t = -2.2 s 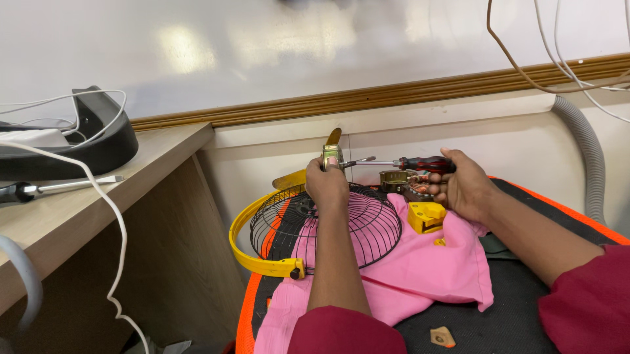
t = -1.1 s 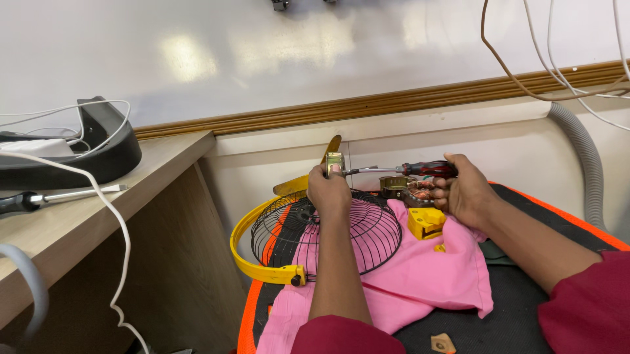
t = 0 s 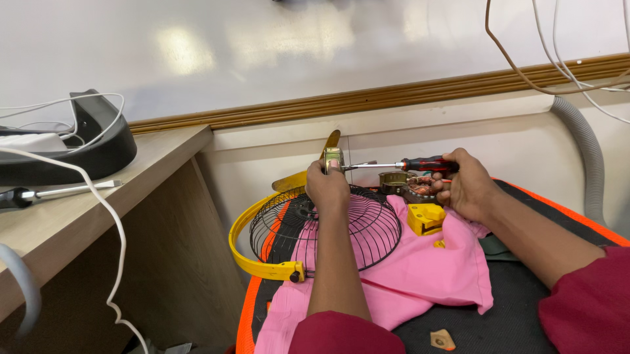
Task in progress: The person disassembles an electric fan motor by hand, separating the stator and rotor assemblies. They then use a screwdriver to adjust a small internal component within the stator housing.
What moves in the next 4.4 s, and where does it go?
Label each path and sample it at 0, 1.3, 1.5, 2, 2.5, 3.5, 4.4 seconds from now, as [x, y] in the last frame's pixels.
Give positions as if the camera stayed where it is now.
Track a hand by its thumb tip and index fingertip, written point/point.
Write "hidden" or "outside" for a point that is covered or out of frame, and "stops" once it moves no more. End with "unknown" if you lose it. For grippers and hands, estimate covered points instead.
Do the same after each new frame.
right hand: [446, 155]/[441, 165] [448, 148]/[448, 161] [451, 150]/[441, 161] [454, 146]/[448, 165] [459, 140]/[448, 166] [452, 152]/[449, 164] [449, 138]/[448, 159]

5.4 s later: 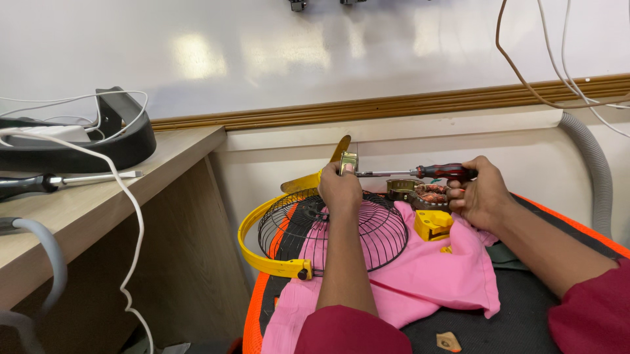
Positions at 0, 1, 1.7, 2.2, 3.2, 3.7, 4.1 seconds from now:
red and black screwdriver: [423, 172] [435, 180] [416, 235] stops
metal motor housing with rotor shaft: [349, 165] [350, 166] [353, 167] [356, 168] [374, 171] stops
left hand: [348, 164]/[343, 167] [350, 164]/[343, 167] [353, 166]/[347, 167] [356, 168]/[351, 168] [375, 171]/[370, 171] stops
right hand: [466, 162]/[459, 175] [474, 160]/[471, 167] [414, 179]/[415, 172] [380, 182]/[380, 176] [382, 183]/[382, 186] stops

